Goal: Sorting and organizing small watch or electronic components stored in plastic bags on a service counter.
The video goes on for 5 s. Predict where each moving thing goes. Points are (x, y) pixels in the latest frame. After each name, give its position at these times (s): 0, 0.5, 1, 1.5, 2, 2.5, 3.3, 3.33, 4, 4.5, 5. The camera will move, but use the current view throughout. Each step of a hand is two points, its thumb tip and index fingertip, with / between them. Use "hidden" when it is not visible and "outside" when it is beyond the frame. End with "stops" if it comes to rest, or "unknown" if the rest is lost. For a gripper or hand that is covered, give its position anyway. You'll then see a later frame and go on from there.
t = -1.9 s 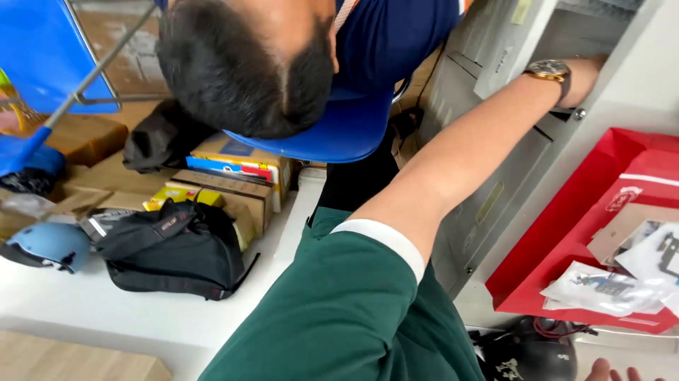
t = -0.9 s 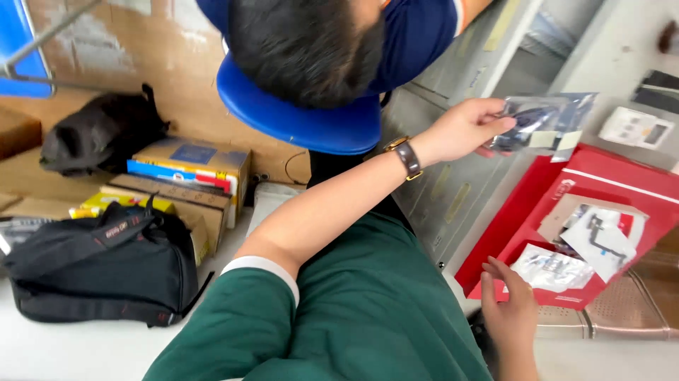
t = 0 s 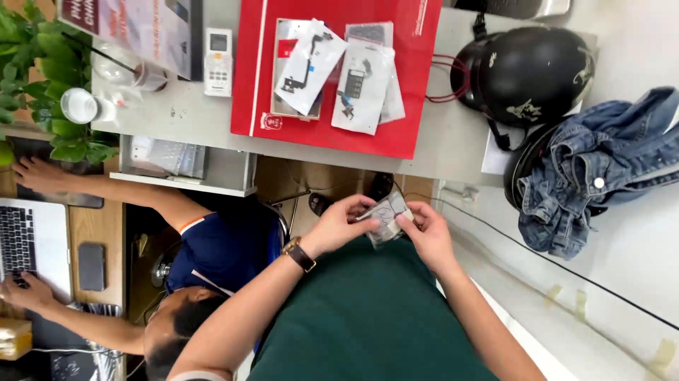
small anti-static bag with pale yellow labels: (385, 218) (399, 160) (411, 154) (408, 142) (350, 143) (338, 152) (374, 152) (374, 150) (336, 122) (312, 123) hidden
white hang-tab parts pouch with red zip line: (361, 87) (361, 87) (361, 87) (400, 131) (355, 136) (341, 146) (380, 141) (378, 139) (346, 114) (323, 122) (318, 119)
bubble wrap pouch: (370, 38) (370, 38) (370, 38) (370, 38) (370, 38) (370, 38) (370, 38) (370, 38) (356, 53) (320, 51) hidden
small black Samsung back cover: hidden hidden hidden (354, 46) (354, 46) (354, 46) (354, 46) (354, 46) (367, 19) hidden hidden
left hand: (379, 223)/(375, 203) (388, 148)/(386, 157) (361, 104)/(336, 73) (386, 149)/(387, 125) (349, 145)/(347, 134) (337, 149)/(340, 142) (368, 137)/(366, 133) (366, 137)/(366, 133) (332, 105)/(342, 109) (310, 109)/(321, 109) (310, 104)/(320, 96)
right hand: (395, 217)/(401, 206) (419, 156)/(415, 132) (430, 135)/(425, 126) (432, 132)/(428, 136) (384, 116)/(378, 116) (383, 140)/(373, 131) (382, 143)/(406, 106) (378, 142)/(400, 104) (371, 105)/(373, 80) (361, 113)/(362, 86) (343, 114)/(353, 83)

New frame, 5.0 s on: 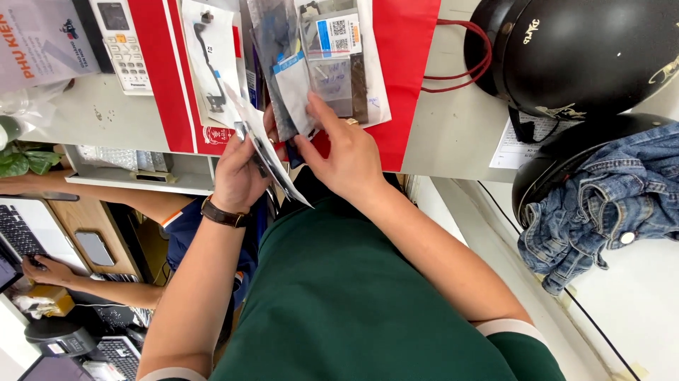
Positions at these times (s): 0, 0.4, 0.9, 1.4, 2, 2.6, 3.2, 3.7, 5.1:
small anti-static bag with pale yellow labels: hidden hidden hidden hidden (266, 149) (305, 161) (332, 134) (321, 122) (305, 154)
white hang-tab parts pouch with red zip line: (269, 148) (266, 146) (269, 143) (267, 141) (282, 142) (316, 144) (344, 120) (327, 105) (299, 125)
translucent flex cable bag with blue sticker: (276, 53) (284, 73) (291, 70) (324, 66) (365, 60) (451, 117) (503, 155) (503, 162) (351, 130)
bubble wrap pouch: hidden hidden hidden (288, 68) (298, 73) (307, 48) (321, 11) stops
small blue and white parts packet: (296, 92) (333, 82) (321, 69) (334, 69) (344, 69) (353, 69) stops
left hand: (254, 135)/(268, 116) (250, 133)/(271, 104) (251, 135)/(278, 107) (253, 134)/(272, 103) (263, 136)/(282, 124) (291, 136)/(307, 140) (321, 107)/(335, 114) (304, 101)/(320, 94) (294, 133)/(292, 121)
right hand: (302, 141)/(311, 98) (359, 105)/(361, 74) (288, 117)/(310, 77) (323, 93)/(323, 83) (381, 83)/(381, 88) (480, 120)/(467, 113) (560, 175)/(561, 151) (559, 163)/(557, 132) (381, 143)/(382, 141)

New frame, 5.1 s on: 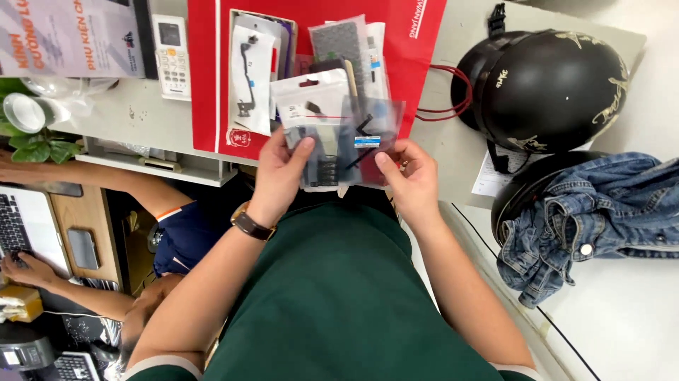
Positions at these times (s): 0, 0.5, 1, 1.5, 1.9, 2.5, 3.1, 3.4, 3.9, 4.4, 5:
white hang-tab parts pouch with red zip line: (317, 127) (332, 141) (339, 167) (324, 167) (301, 154) (311, 154) (313, 160) (314, 153) (309, 162) (310, 162) (313, 166)
translucent flex cable bag with blue sticker: (355, 143) (325, 160) (330, 178) (316, 177) (295, 163) (305, 162) (307, 169) (307, 161) (304, 171) (305, 171) (306, 176)
bubble wrap pouch: (341, 50) (341, 50) (339, 59) (306, 81) (314, 84) (310, 81) (315, 88) (311, 62) (310, 84) stops
small black Samsung back cover: hidden (318, 101) (325, 118) hidden hidden hidden hidden hidden hidden hidden hidden
small blue and white parts packet: (362, 94) (362, 94) (362, 94) (362, 94) (362, 94) (347, 107) (370, 100) (310, 87) (319, 82) stops
small clear zip bag: hidden hidden hidden hidden hidden hidden (354, 95) (354, 95) (372, 94) (360, 100) (367, 107)
left hand: (312, 135)/(310, 126) (325, 156)/(324, 149) (329, 178)/(332, 151) (317, 181)/(322, 164) (300, 158)/(300, 116) (318, 164)/(310, 112) (314, 168)/(318, 150) (316, 157)/(321, 139) (307, 169)/(299, 130) (306, 173)/(303, 137) (309, 176)/(302, 138)
right hand: (380, 153)/(381, 152) (363, 138)/(367, 134) (351, 116)/(373, 77) (318, 144)/(311, 125) (366, 109)/(395, 80) (349, 129)/(361, 98) (377, 117)/(390, 93) (323, 147)/(326, 115) (368, 101)/(384, 73) (376, 95)/(381, 70) (359, 109)/(368, 86)

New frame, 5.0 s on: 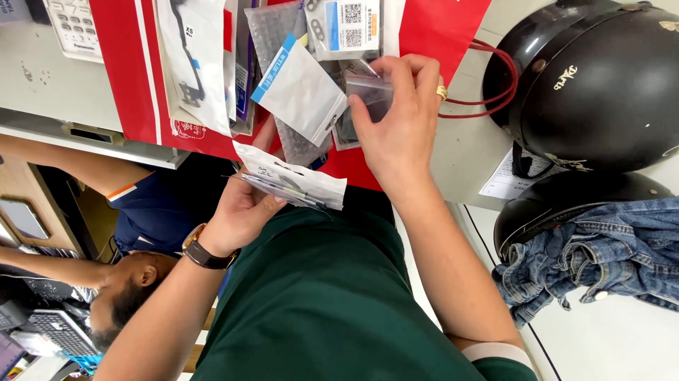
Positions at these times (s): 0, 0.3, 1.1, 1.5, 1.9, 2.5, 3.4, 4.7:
white hang-tab parts pouch with red zip line: (291, 178) (289, 178) (280, 184) (269, 183) (273, 181) (273, 179) (268, 182) (269, 183)
translucent flex cable bag with blue sticker: (282, 192) (282, 192) (274, 198) (261, 195) stops
bubble wrap pouch: (286, 74) (284, 76) (280, 73) (273, 75) (276, 77) (271, 74) (252, 66) (253, 61)
small blue and white parts packet: (300, 90) (300, 90) (291, 63) (287, 62) (288, 59) hidden hidden hidden
clear parts packet with QR label: (345, 25) (345, 25) (317, 29) hidden hidden hidden hidden hidden
grey film sleeve with handwriting: hidden hidden (362, 61) (360, 65) (362, 56) (345, 65) hidden hidden
white paper sleeve with handwriting: hidden hidden (393, 103) (393, 103) (393, 103) (373, 89) (300, 82) (294, 81)
white flex cable packet labelled SX: hidden hidden hidden hidden hidden hidden (386, 55) (355, 54)
left hand: (286, 195)/(276, 134) (284, 196)/(278, 135) (282, 200)/(276, 121) (264, 203)/(272, 179) (271, 200)/(276, 118) (282, 191)/(273, 123) (279, 198)/(277, 186) (284, 199)/(280, 190)
right hand: (356, 100)/(373, 71) (342, 108)/(397, 60) (330, 152)/(319, 116) (346, 97)/(409, 47) (371, 121)/(381, 96) (347, 91)/(393, 43) (377, 86)/(434, 31) (357, 118)/(353, 101)

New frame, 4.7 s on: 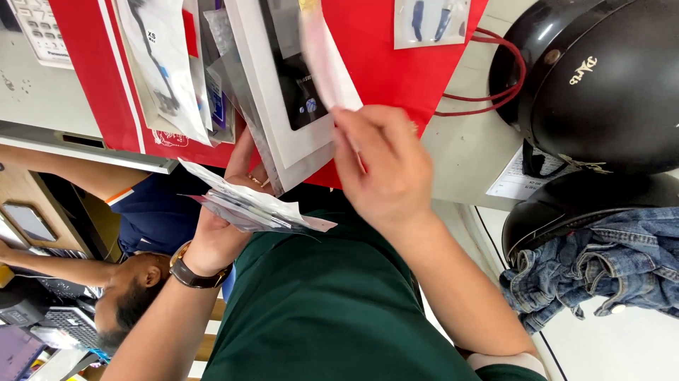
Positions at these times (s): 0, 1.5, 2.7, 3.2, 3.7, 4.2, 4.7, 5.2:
white hang-tab parts pouch with red zip line: (255, 198) (265, 200) (264, 198) (263, 198) (264, 202) (275, 204) (279, 196) (278, 197)
translucent flex cable bag with blue sticker: (250, 213) (258, 215) (257, 212) (256, 213) (258, 216) (266, 218) (269, 210) (269, 210)
black Samsung back glass with blue underside: (292, 61) (292, 65) (334, 56) (295, 57) (291, 59) (297, 59) stops
white flex cable packet labelled SX: (327, 69) (373, 59) stops
small Face ID XS packet: (431, 21) (431, 21) (431, 21) (431, 21) (431, 21) (442, 6) (428, 62) (471, 68)
left hand: (272, 214)/(267, 205) (269, 216)/(257, 131) (257, 208)/(257, 130) (267, 211)/(263, 126) (264, 221)/(270, 160) (267, 220)/(249, 142) (273, 214)/(263, 155) (274, 212)/(266, 157)
right hand: (345, 127)/(340, 111) (287, 123)/(308, 50) (295, 121)/(336, 83) (292, 125)/(293, 105) (294, 135)/(285, 99) (438, 32)/outside (465, 76)/(450, 88) (502, 98)/(495, 109)

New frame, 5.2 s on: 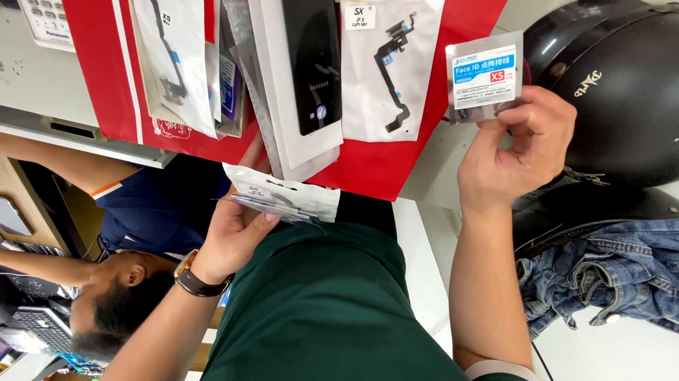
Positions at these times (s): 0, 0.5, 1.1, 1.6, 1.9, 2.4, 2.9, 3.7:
white hang-tab parts pouch with red zip line: (281, 196) (259, 208) (260, 232) (219, 224) (171, 190) (161, 206) (215, 206) (246, 192)
translucent flex cable bag with blue sticker: (272, 208) (250, 229) (256, 252) (221, 236) (175, 202) (164, 225) (213, 232) (241, 207)
black Samsung back glass with blue underside: (314, 61) (314, 61) (314, 61) (314, 61) (314, 61) (306, 53) (341, 57) (349, 47)
small Face ID XS packet: (484, 76) (399, 103) (367, 130) (348, 113) (348, 103) hidden hidden hidden
left hand: (277, 211)/(270, 155) (260, 223)/(264, 201) (246, 251)/(259, 231) (200, 241)/(209, 202) (150, 203)/(163, 165) (158, 220)/(171, 220) (215, 217)/(225, 217) (244, 196)/(250, 187)
right hand: (508, 107)/(503, 118) (435, 132)/(420, 125) (372, 186)/(377, 150) (357, 160)/(364, 118) (360, 147)/(360, 115) (274, 123)/(318, 56) (351, 126)/(363, 40) (352, 122)/(374, 63)

